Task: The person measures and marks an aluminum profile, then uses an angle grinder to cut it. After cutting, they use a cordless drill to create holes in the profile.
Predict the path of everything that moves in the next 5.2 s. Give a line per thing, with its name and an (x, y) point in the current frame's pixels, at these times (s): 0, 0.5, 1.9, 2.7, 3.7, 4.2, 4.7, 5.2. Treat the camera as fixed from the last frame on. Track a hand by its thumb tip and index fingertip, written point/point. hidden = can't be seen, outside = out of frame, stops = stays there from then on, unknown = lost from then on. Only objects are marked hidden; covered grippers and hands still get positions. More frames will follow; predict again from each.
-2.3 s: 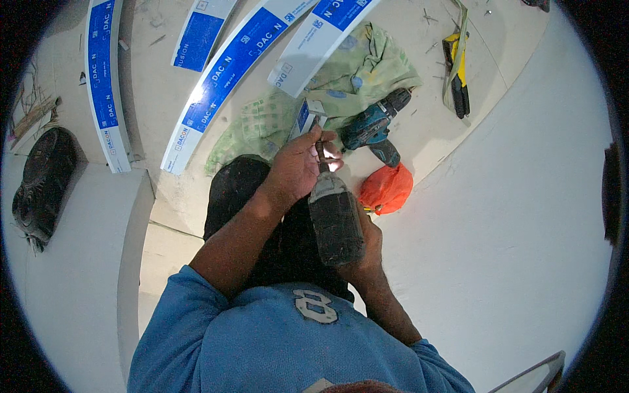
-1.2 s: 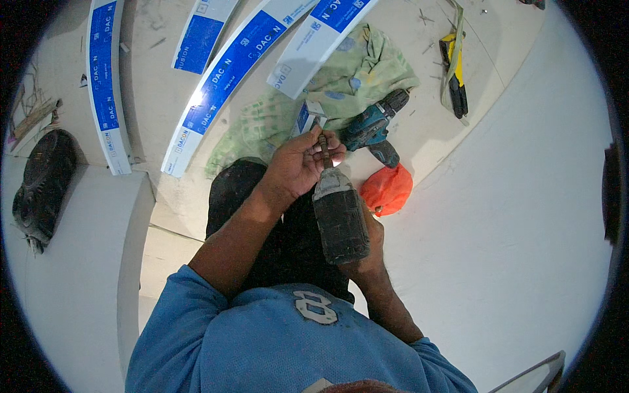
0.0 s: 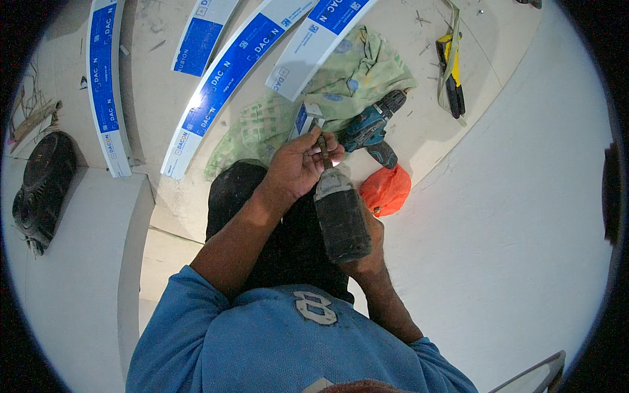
black and grey cordless impact driver: (341, 215) (341, 215) (352, 223) (351, 229) (338, 215) (337, 210) (339, 213) (365, 231)
left hand: (312, 126)/(324, 137) (313, 126)/(324, 136) (310, 143)/(327, 143) (310, 135)/(325, 141) (313, 129)/(327, 136) (313, 125)/(328, 134) (314, 126)/(329, 137) (343, 111)/(332, 118)
right hand: (326, 228)/(341, 192) (321, 233)/(344, 188) (331, 234)/(352, 194) (326, 244)/(351, 200) (317, 229)/(348, 180) (320, 229)/(346, 176) (322, 234)/(346, 180) (349, 240)/(368, 208)

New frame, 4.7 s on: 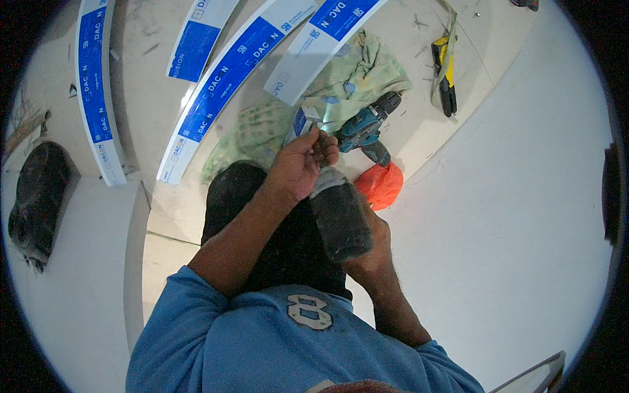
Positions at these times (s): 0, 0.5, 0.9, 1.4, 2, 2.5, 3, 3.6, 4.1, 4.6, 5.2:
black and grey cordless impact driver: (339, 213) (363, 228) (373, 201) (344, 227) (384, 233) (372, 229) (322, 197) (320, 199) (322, 200) (323, 199) (328, 198)
small metal screw: hidden hidden hidden hidden (416, 156) (353, 147) (310, 125) stops
left hand: (310, 127)/(324, 137) (339, 113)/(327, 119) (379, 47)/(369, 37) outside (415, 142)/(419, 148) (338, 165)/(324, 139) (295, 124)/(283, 98) (303, 126)/(287, 102) (296, 126)/(283, 103) (302, 130)/(285, 103) (302, 129)/(288, 106)
right hand: (323, 235)/(344, 182) (348, 238)/(364, 206) (356, 210)/(376, 189) (331, 230)/(340, 220) (365, 224)/(373, 202) (341, 237)/(353, 218) (307, 216)/(337, 166) (304, 215)/(336, 167) (307, 218)/(335, 170) (308, 218)/(338, 170) (319, 213)/(339, 164)

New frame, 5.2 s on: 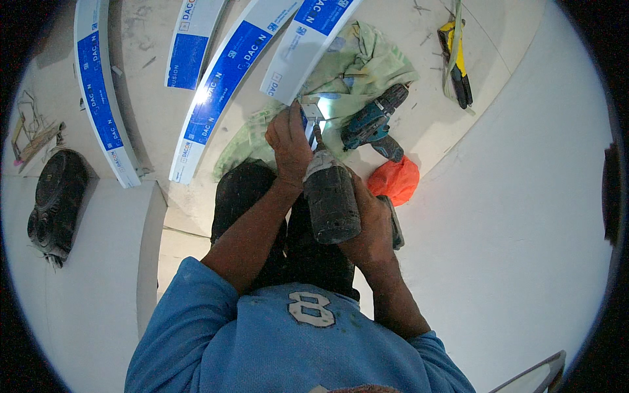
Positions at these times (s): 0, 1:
black and grey cordless impact driver: (331, 197) (319, 204)

